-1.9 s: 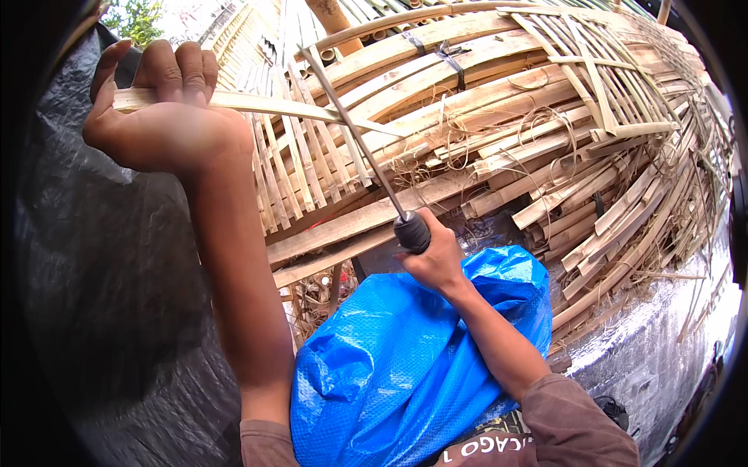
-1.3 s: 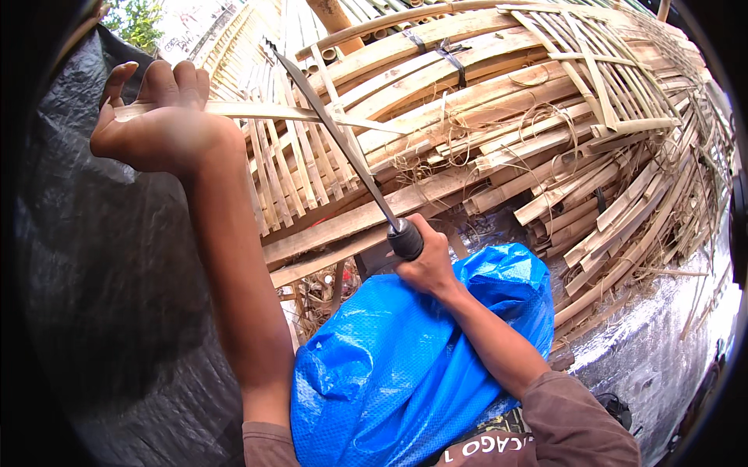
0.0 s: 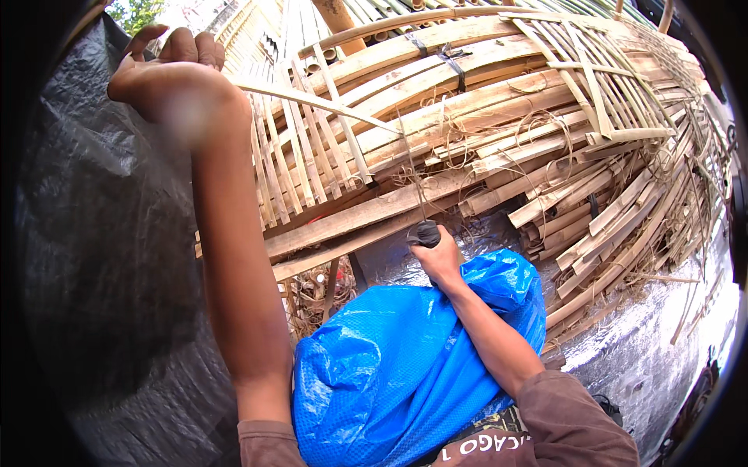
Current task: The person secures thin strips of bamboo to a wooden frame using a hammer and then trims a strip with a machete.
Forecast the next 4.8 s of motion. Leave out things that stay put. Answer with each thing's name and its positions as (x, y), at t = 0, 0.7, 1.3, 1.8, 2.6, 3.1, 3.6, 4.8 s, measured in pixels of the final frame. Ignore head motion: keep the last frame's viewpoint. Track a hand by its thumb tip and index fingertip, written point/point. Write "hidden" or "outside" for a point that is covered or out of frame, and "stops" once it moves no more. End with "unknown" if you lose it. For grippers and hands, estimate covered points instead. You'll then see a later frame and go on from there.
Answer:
machete with black wrapped handle: (415, 181) (370, 159) (381, 163) (379, 164) (384, 162) (420, 183) (418, 178) (386, 165)
flat pale bamboo strip: (267, 89) (266, 99) (278, 94) (271, 104) (274, 105) (279, 104) (265, 113) (271, 128)
left hand: (140, 54)/(165, 32) (128, 81)/(156, 59) (122, 73)/(176, 61) (129, 79)/(173, 81) (131, 81)/(169, 76) (134, 77)/(177, 69) (122, 98)/(163, 89) (123, 119)/(156, 133)
right hand: (414, 241)/(424, 233) (394, 252)/(403, 231) (398, 251)/(405, 231) (397, 249)/(409, 235) (400, 249)/(412, 235) (415, 239)/(421, 232) (413, 237)/(420, 228) (398, 243)/(409, 233)

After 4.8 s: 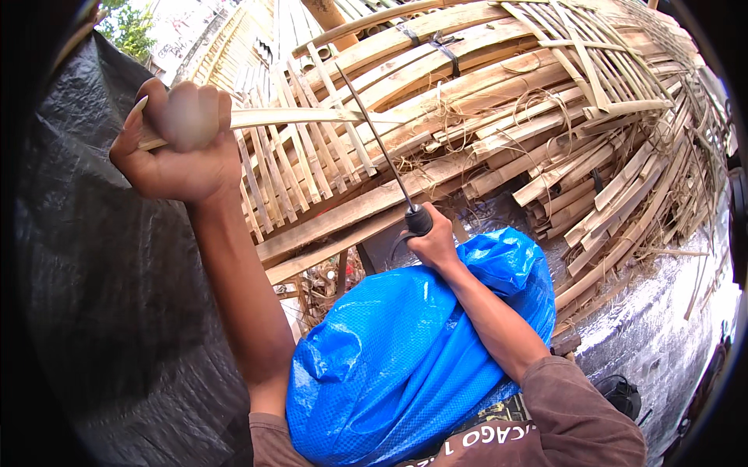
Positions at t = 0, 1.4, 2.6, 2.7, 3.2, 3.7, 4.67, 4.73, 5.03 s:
machete with black wrapped handle: (387, 154) (384, 154) (409, 152) (410, 154) (409, 155) (405, 153) (374, 145) (372, 142) (376, 139)
left hand: (126, 115)/(158, 129) (129, 124)/(156, 145) (122, 111)/(156, 130) (121, 111)/(156, 130) (124, 107)/(159, 126) (116, 119)/(156, 133) (115, 115)/(165, 128) (113, 123)/(166, 131) (111, 139)/(165, 145)

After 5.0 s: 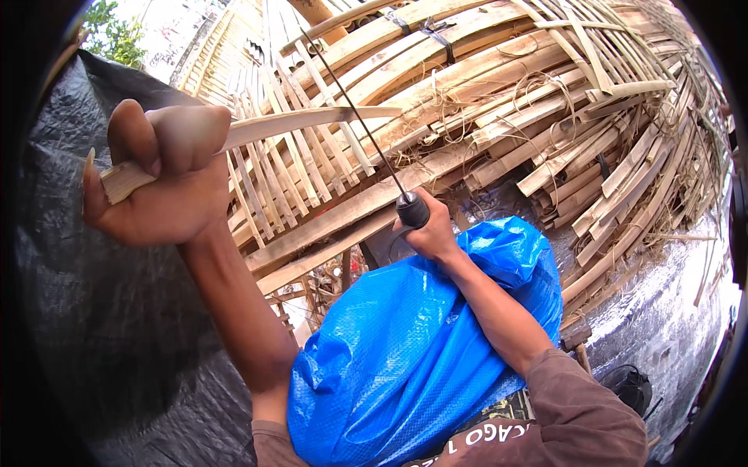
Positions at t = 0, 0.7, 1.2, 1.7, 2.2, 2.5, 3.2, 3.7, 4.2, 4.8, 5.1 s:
machete with black wrapped handle: (369, 134) (371, 138) (391, 133) (401, 133) (409, 136) (407, 134) (406, 143) (416, 143) stops
flat pale bamboo strip: (255, 128) (253, 133) (251, 136) (245, 134) (248, 127) (244, 130) (243, 128) (245, 126) (232, 133) (241, 126) (252, 124)
right hand: (397, 224)/(404, 211) (402, 215)/(412, 201) (413, 214)/(420, 203) (418, 207)/(424, 200) (415, 209)/(426, 201) (420, 209)/(430, 202) (422, 208)/(430, 200) stops

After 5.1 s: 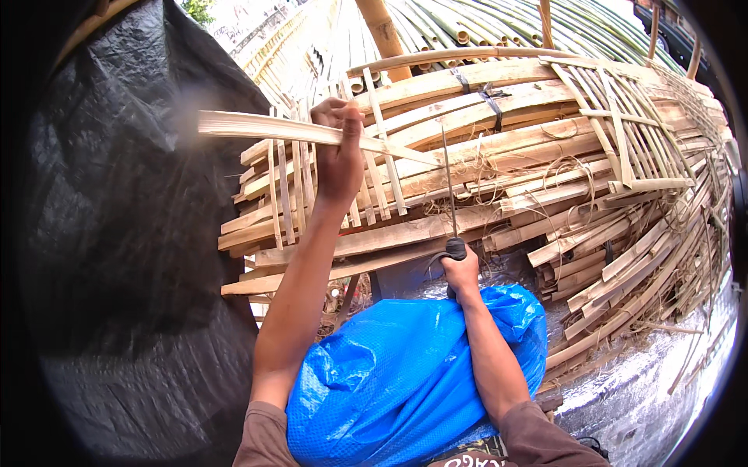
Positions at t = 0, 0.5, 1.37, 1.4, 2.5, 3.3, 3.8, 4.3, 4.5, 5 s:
machete with black wrapped handle: (451, 196) (453, 201) (454, 199) (452, 199) (455, 197) (420, 187) (343, 192) (335, 188) (366, 179) (358, 176)
flat pale bamboo strip: (327, 135) (304, 145) (302, 197) (301, 198) (296, 127) (307, 152) (305, 159) (317, 165) (310, 164) (314, 169)
left hand: (350, 111)/(349, 109) (304, 111)/(308, 123) (334, 167)/(336, 111) (334, 163)/(338, 114) (280, 105)/(291, 107) (170, 121)/(215, 122) (179, 146)/(219, 157) (180, 161)/(228, 168) (175, 157)/(218, 165) (178, 171)/(229, 177)
right hand: (443, 258)/(448, 250) (441, 256)/(446, 251) (443, 254)/(449, 254) (443, 254)/(448, 254) (443, 254)/(449, 251) (422, 259)/(433, 250) (365, 283)/(383, 263) (376, 278)/(389, 254) (383, 263)/(395, 243) (382, 264)/(393, 243)

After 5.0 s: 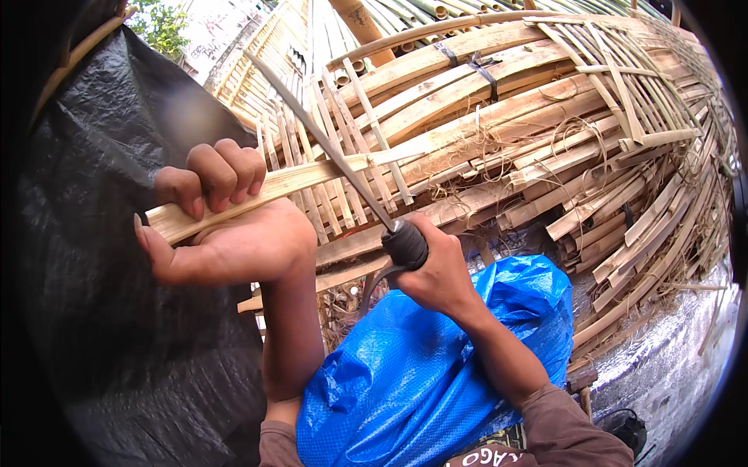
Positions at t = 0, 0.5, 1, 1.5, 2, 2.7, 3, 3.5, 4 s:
machete with black wrapped handle: (348, 173) (331, 186) (361, 169) (370, 166) (377, 160) (374, 163) (376, 159) (378, 155) (377, 152)
right hand: (390, 264)/(399, 240) (382, 265)/(391, 238) (401, 250)/(410, 228) (401, 255)/(413, 233) (401, 249)/(410, 238) (400, 251)/(411, 230) (403, 240)/(416, 224) (409, 232)/(423, 220) (406, 239)/(418, 224)

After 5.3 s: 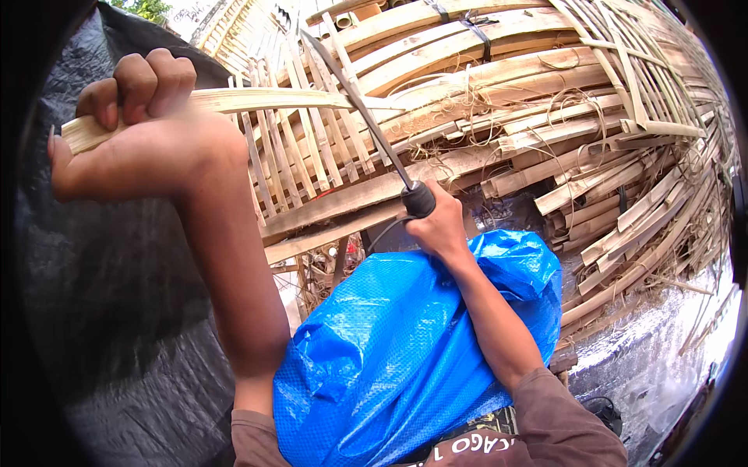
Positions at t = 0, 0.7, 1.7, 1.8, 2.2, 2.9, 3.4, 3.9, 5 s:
machete with black wrapped handle: (374, 128) (395, 135) (408, 137) (400, 138) (411, 140) (404, 137) (412, 142) (415, 140) (398, 134)
flat pale bamboo strip: (240, 99) (234, 117) (235, 96) (236, 100) (236, 100) (242, 85) (243, 81) (244, 82) (250, 89)
left hand: (65, 131)/(122, 116) (65, 166)/(118, 147) (71, 110)/(124, 119) (70, 114)/(124, 122) (67, 123)/(122, 124) (89, 75)/(120, 95) (75, 80)/(124, 93) (63, 92)/(128, 95) (50, 125)/(123, 110)

